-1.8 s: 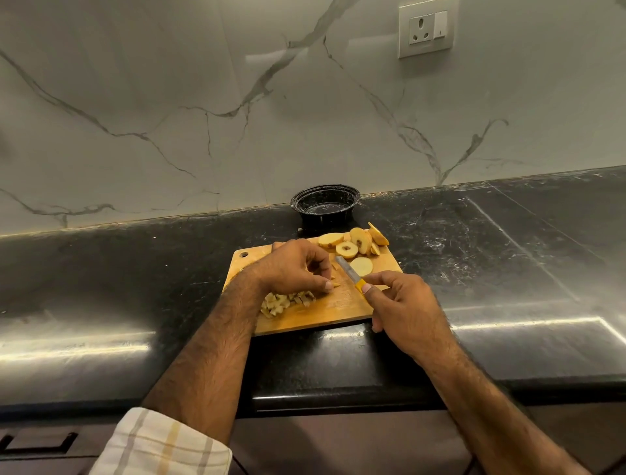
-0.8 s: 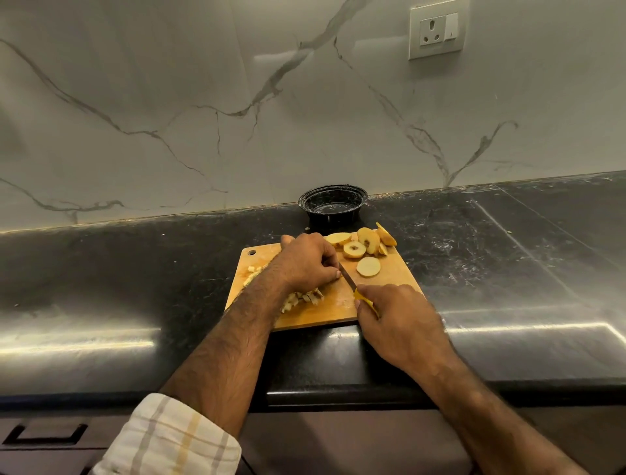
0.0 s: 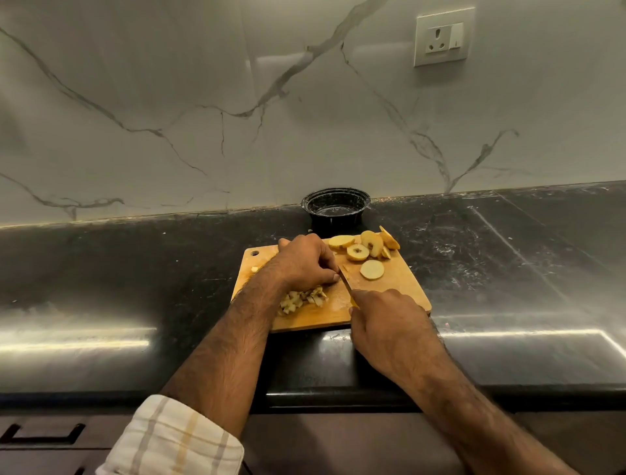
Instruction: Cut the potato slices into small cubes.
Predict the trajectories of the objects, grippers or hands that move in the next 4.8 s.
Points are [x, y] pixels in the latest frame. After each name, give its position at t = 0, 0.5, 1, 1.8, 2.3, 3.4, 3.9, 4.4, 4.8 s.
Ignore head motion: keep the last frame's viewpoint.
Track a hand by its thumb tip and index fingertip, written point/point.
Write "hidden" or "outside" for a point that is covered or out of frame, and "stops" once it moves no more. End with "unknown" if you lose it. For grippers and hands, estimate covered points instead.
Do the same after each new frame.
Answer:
small knife with yellow handle: [350, 293] [358, 299] [370, 290] [359, 284] [372, 287] [350, 291] [344, 274] [348, 283] [351, 282]
left hand: [338, 273]/[336, 273] [338, 271]/[336, 272] [347, 264]/[345, 265] [345, 268]/[343, 270] [344, 268]/[342, 267] [324, 242]/[318, 243] [333, 261]/[326, 252] [338, 261]/[326, 254] [342, 266]/[332, 255]
right hand: [351, 310]/[352, 302] [361, 309]/[358, 303] [370, 294]/[371, 286] [358, 293]/[359, 285] [375, 292]/[372, 286] [353, 296]/[352, 292] [352, 272]/[349, 266] [354, 280]/[352, 275] [359, 279]/[357, 274]

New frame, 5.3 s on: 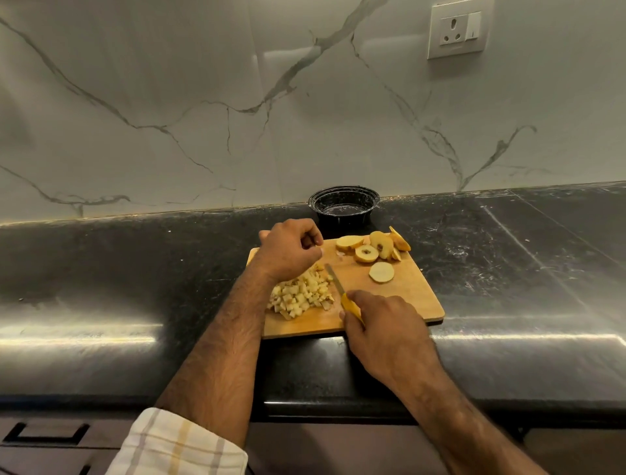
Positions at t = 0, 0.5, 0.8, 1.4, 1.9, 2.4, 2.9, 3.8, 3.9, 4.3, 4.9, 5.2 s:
small knife with yellow handle: [342, 293] [407, 276] [408, 283] [397, 293] [393, 297] [377, 302] [390, 288] [366, 278] [366, 279] [368, 291] [367, 292] [359, 290]
plain round pale potato slice: [381, 272] [381, 272] [387, 272] [379, 275] [372, 276] [357, 273] stops
left hand: [321, 247]/[318, 244] [378, 261]/[368, 260] [391, 275]/[384, 269] [382, 278]/[376, 268] [360, 270]/[361, 265] [367, 273]/[366, 257] [353, 275]/[355, 272] [351, 275]/[356, 272] [352, 274]/[355, 272] [349, 275]/[352, 273] [344, 275]/[348, 269] [340, 275]/[348, 270]
right hand: [344, 299]/[348, 284] [410, 284]/[408, 267] [410, 291]/[405, 275] [393, 298]/[398, 271] [388, 301]/[391, 280] [374, 303]/[374, 278] [388, 293]/[389, 274] [368, 301]/[366, 293] [370, 306]/[368, 298] [366, 306]/[367, 296] [374, 313]/[371, 311] [359, 304]/[360, 298]

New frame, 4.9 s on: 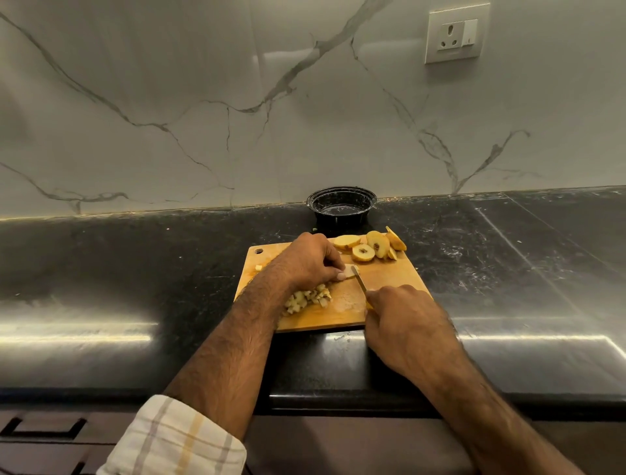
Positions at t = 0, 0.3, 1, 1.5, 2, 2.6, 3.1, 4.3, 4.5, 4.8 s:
small knife with yellow handle: [364, 289] [356, 286] [364, 294] [345, 273] [355, 295] [339, 272] [353, 296] [390, 286] stops
right hand: [370, 309]/[367, 308] [356, 300]/[356, 295] [366, 302]/[364, 297] [346, 290]/[347, 285] [362, 320]/[359, 312] [342, 295]/[344, 289] [359, 320]/[356, 309] [391, 292]/[390, 288] [389, 292]/[387, 281] [391, 286]/[389, 273]

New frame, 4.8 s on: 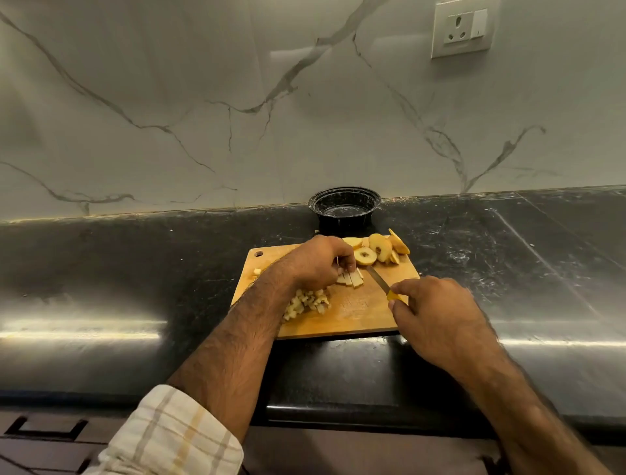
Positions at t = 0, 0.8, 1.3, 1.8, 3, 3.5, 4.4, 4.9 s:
small knife with yellow handle: [387, 290] [389, 293] [397, 291] [389, 297] [392, 294] [379, 297] [363, 289] [379, 300]
left hand: [339, 270]/[355, 269] [352, 271]/[356, 272] [364, 291]/[363, 280] [344, 296]/[335, 281] [335, 276]/[339, 273] [357, 288]/[349, 284] stops
right hand: [390, 294]/[389, 279] [393, 296]/[392, 280] [403, 291]/[400, 278] [386, 305]/[388, 285] [393, 299]/[390, 281] [378, 302]/[377, 283] [371, 305]/[366, 302] [381, 310]/[380, 301]

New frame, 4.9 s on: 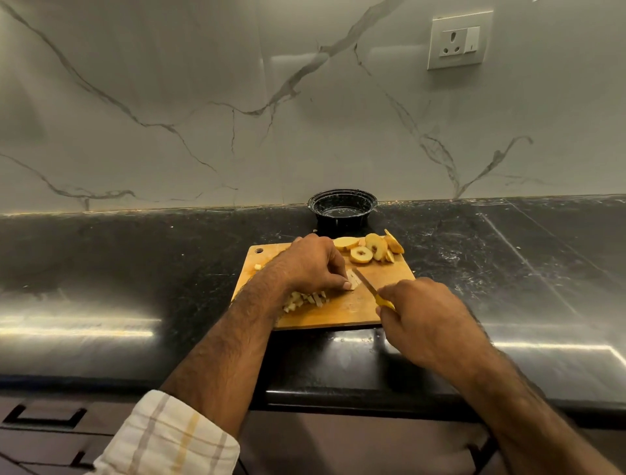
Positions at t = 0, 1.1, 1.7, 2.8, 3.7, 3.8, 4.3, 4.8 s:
small knife with yellow handle: [375, 293] [372, 290] [355, 295] [378, 298] [338, 281] [352, 277] [321, 264] [317, 259]
plain round pale potato slice: [353, 280] [351, 280] [353, 285] [350, 286] [312, 287] hidden hidden hidden
left hand: [350, 282]/[346, 280] [336, 279]/[342, 273] [342, 278]/[338, 277] [327, 268]/[325, 267] [286, 231]/[296, 250] [279, 226]/[296, 245] [268, 221]/[289, 242] [275, 228]/[295, 238]
right hand: [377, 302]/[375, 295] [375, 301]/[375, 293] [365, 318]/[363, 308] [383, 310]/[382, 300] [340, 285]/[343, 279] [354, 285]/[357, 286] [327, 268]/[327, 258] [325, 260]/[323, 255]

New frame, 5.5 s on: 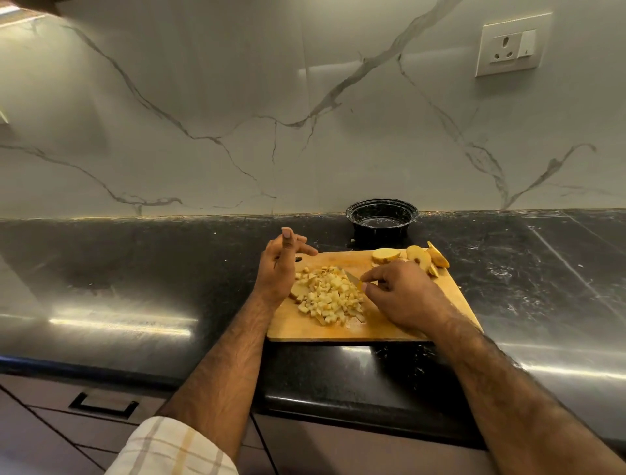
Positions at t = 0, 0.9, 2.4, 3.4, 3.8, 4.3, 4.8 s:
small knife with yellow handle: [359, 284] [388, 262] [441, 285] [428, 292] [415, 296] [405, 282] [415, 303]
round potato slice with dark center: hidden hidden [402, 266] [397, 287] stops
left hand: [287, 227]/[319, 250] [335, 247]/[331, 258] [390, 272]/[401, 253] [395, 287]/[398, 280] [405, 291]/[402, 282] [395, 291]/[401, 282] [397, 289]/[401, 278]
right hand: [365, 280]/[362, 273] [396, 256]/[403, 250] [439, 292]/[448, 294] [433, 299]/[435, 295] [418, 304]/[419, 298] [412, 309]/[410, 309] [420, 319]/[419, 321]

